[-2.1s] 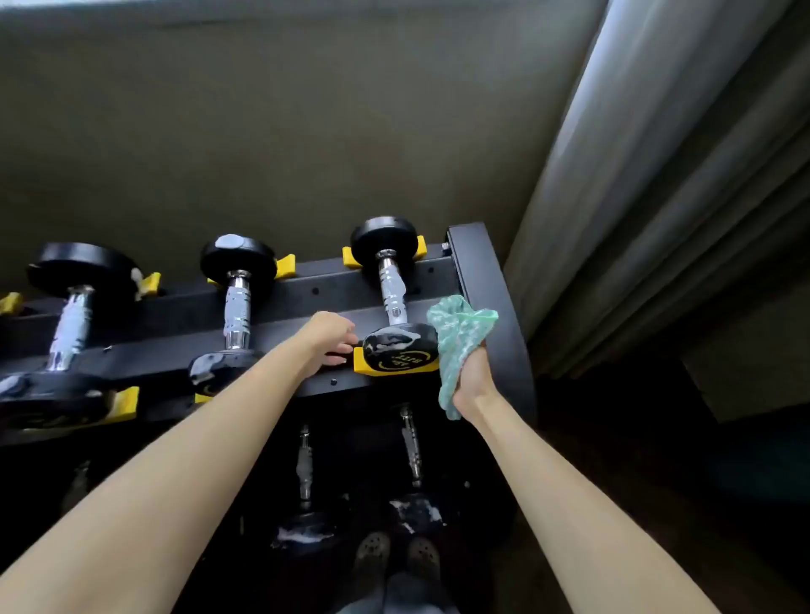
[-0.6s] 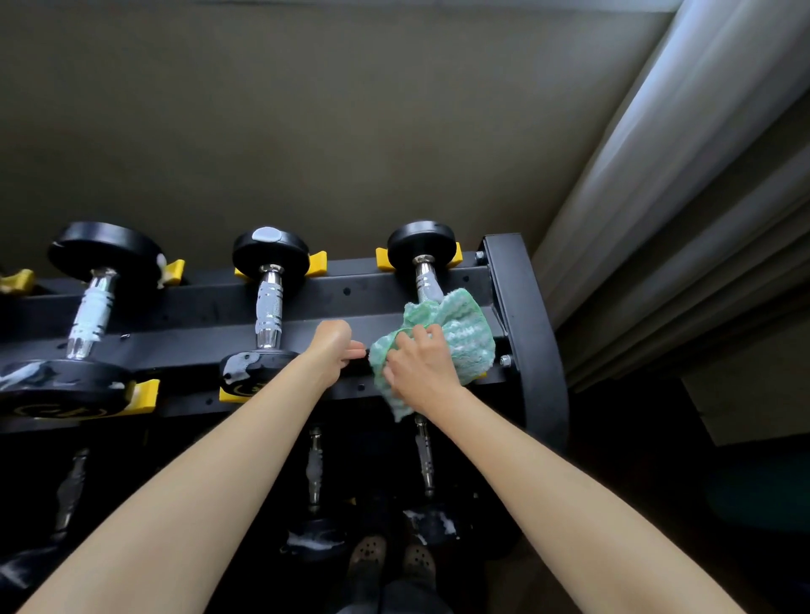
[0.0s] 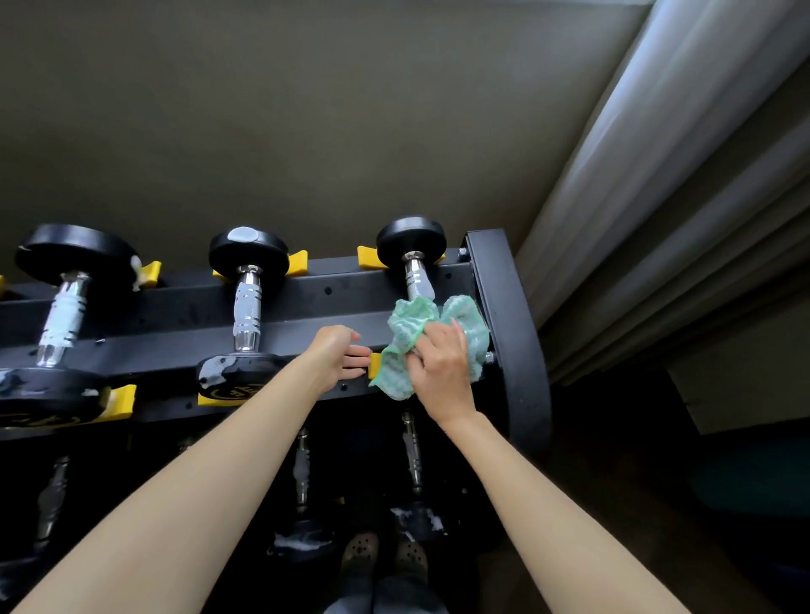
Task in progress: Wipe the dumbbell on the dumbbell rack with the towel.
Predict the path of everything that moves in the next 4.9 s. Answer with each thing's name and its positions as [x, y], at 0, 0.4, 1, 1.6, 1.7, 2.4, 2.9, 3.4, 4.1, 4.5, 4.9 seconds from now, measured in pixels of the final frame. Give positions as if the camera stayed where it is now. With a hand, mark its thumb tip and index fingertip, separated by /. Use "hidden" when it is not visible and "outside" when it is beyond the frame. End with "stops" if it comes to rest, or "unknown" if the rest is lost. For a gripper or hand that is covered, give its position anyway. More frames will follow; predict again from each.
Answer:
green patterned towel: [430, 334] [437, 349] [441, 348] [449, 353] [450, 353] [448, 350] [427, 332] [444, 360] [423, 345] [477, 355] [457, 286]
left hand: [352, 340]/[358, 339] [378, 353]/[388, 355] [377, 357]/[388, 355] [385, 356]/[393, 355] [383, 355]/[392, 355] [384, 353]/[390, 352] [387, 348]/[392, 352] [380, 356]/[389, 352] [352, 383]/[364, 355] [363, 335]/[374, 333] [373, 304]/[383, 305]
right hand: [417, 345]/[415, 355] [442, 347]/[429, 363] [461, 343]/[449, 357] [464, 344]/[451, 344] [462, 351]/[451, 345] [464, 336]/[444, 343] [411, 350]/[422, 324] [455, 343]/[437, 349] [391, 364]/[399, 352] [534, 341]/[496, 322] [469, 263]/[451, 250]

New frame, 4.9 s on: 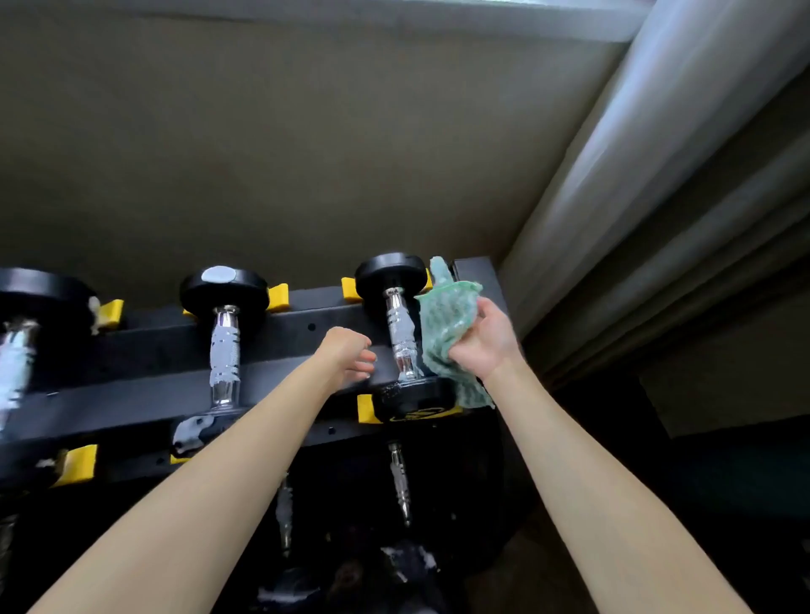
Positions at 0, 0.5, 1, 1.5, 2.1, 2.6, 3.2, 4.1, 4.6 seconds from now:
green patterned towel: [449, 324] [398, 303] [399, 340] [413, 351] [399, 363] [408, 349] [466, 336] [402, 322] [401, 322]
left hand: [361, 343]/[372, 343] [361, 339]/[367, 342] [368, 362]/[375, 362] [353, 366]/[364, 365] [346, 338]/[362, 336] [375, 286]/[381, 286] [447, 350]/[478, 366] [367, 311]/[348, 310] [387, 284]/[381, 306]
right hand: [461, 301]/[442, 288] [382, 308]/[383, 306] [395, 366]/[391, 371] [415, 365]/[426, 360] [403, 340]/[382, 349] [448, 365]/[419, 324] [503, 289]/[448, 306] [426, 305]/[444, 298] [402, 292]/[400, 303]

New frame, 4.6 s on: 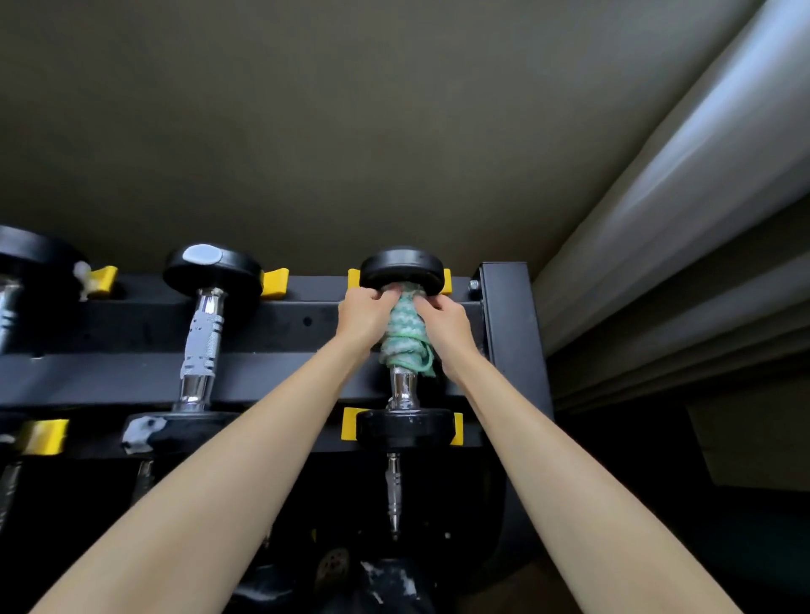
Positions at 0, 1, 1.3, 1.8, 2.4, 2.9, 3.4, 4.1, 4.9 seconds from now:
green patterned towel: [406, 332] [409, 387] [412, 402] [413, 442] [505, 471] [378, 423] [476, 468] [427, 470] [478, 367]
small black dumbbell with chrome handle: [404, 354] [404, 354] [404, 354] [404, 354] [404, 354] [404, 354] [404, 354] [380, 355] [403, 353]
left hand: [397, 285]/[383, 312] [376, 392]/[366, 403] [388, 404]/[371, 413] [365, 448]/[350, 479] [376, 427]/[419, 408] [326, 451]/[372, 431] [344, 390]/[381, 393] [388, 440]/[386, 405] [427, 388]/[420, 402]
right hand: [413, 295]/[409, 308] [420, 390]/[445, 399] [429, 395]/[448, 428] [419, 451]/[421, 436] [518, 462]/[520, 437] [382, 462]/[358, 428] [498, 484]/[482, 460] [435, 461]/[422, 457] [488, 365]/[478, 349]

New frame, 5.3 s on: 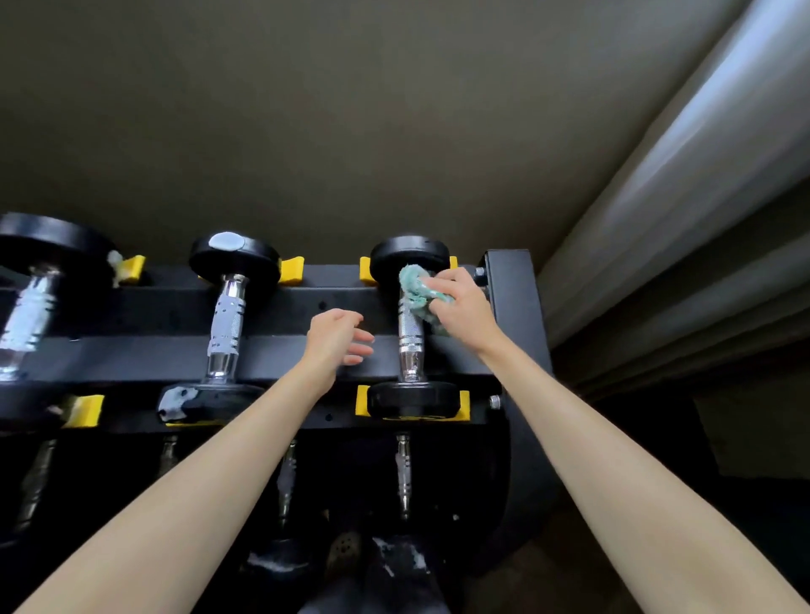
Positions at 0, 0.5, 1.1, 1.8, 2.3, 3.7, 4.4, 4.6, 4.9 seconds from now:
green patterned towel: [420, 291] [392, 366] [508, 368] [426, 354] [488, 370] [429, 261] [412, 278] [413, 273] [428, 267]
small black dumbbell with chrome handle: [411, 332] [411, 332] [411, 332] [411, 332] [411, 332] [366, 327] [358, 329] [356, 329] [371, 328]
left hand: [354, 318]/[363, 318] [341, 336]/[350, 330] [364, 328]/[373, 328] [358, 326]/[371, 324] [378, 315]/[387, 317] [379, 306]/[373, 303] [371, 303]/[370, 301] [369, 304]/[368, 303] [383, 304]/[373, 301]
right hand: [436, 302]/[418, 284] [409, 365]/[390, 365] [509, 354]/[515, 347] [435, 355]/[413, 353] [488, 349]/[489, 340] [443, 276]/[425, 258] [415, 284]/[402, 265] [420, 279]/[407, 255] [435, 273]/[427, 249]

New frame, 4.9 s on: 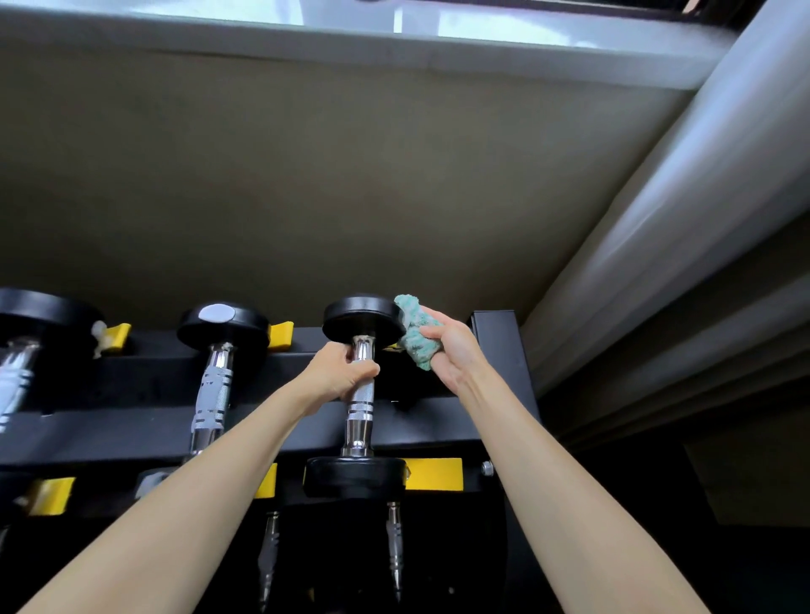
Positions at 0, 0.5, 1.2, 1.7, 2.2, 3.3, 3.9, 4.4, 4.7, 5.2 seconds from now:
green patterned towel: [416, 332] [414, 317] [457, 338] [419, 386] [431, 396] [328, 341] [360, 336] [387, 322] [376, 290] [409, 315]
small black dumbbell with chrome handle: [361, 396] [391, 401] [402, 399] [403, 421] [403, 421] [403, 394] [425, 395] [425, 401] [429, 402] [437, 400]
left hand: [373, 370]/[363, 368] [402, 370]/[389, 374] [419, 373]/[400, 378] [403, 345]/[404, 355] [410, 355]/[429, 365] [319, 333]/[306, 326] [348, 331]/[345, 327] [386, 318]/[390, 307] [362, 282]/[368, 268] [394, 327]/[405, 321]
right hand: [424, 338]/[414, 313] [428, 322]/[414, 297] [478, 342]/[456, 321] [452, 395]/[433, 371] [450, 385]/[451, 385] [395, 360]/[400, 361] [416, 351]/[409, 359] [422, 358]/[413, 365] [428, 354]/[421, 361] [439, 355]/[425, 360]

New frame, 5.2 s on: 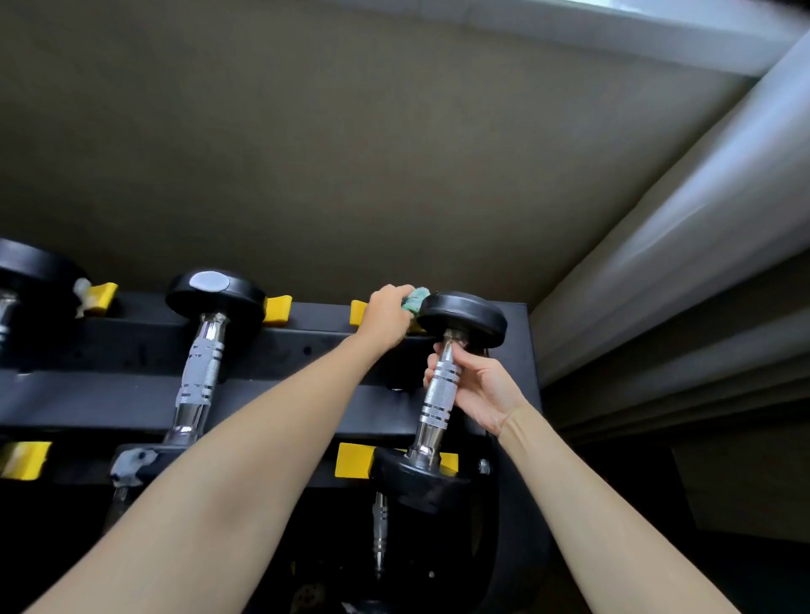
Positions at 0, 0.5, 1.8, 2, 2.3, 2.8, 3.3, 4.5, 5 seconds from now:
green patterned towel: [415, 300] [394, 310] [317, 299] [319, 315] [365, 353] [435, 367] [395, 426] [461, 552] [369, 450]
small black dumbbell with chrome handle: [440, 395] [432, 390] [402, 382] stops
left hand: [399, 311]/[411, 306] [376, 313]/[387, 306] [293, 307]/[308, 287] [302, 322]/[314, 304] [355, 350]/[364, 332] [410, 359]/[442, 345] [374, 433]/[412, 421] [465, 535]/[470, 512] [328, 489]/[365, 423]
right hand: [445, 346]/[430, 350] [435, 339]/[420, 345] [394, 330]/[386, 341] [396, 330]/[384, 347] [432, 363]/[417, 371] [439, 382]/[418, 368] [452, 424]/[430, 403] [529, 495]/[496, 473] [389, 419]/[355, 405]

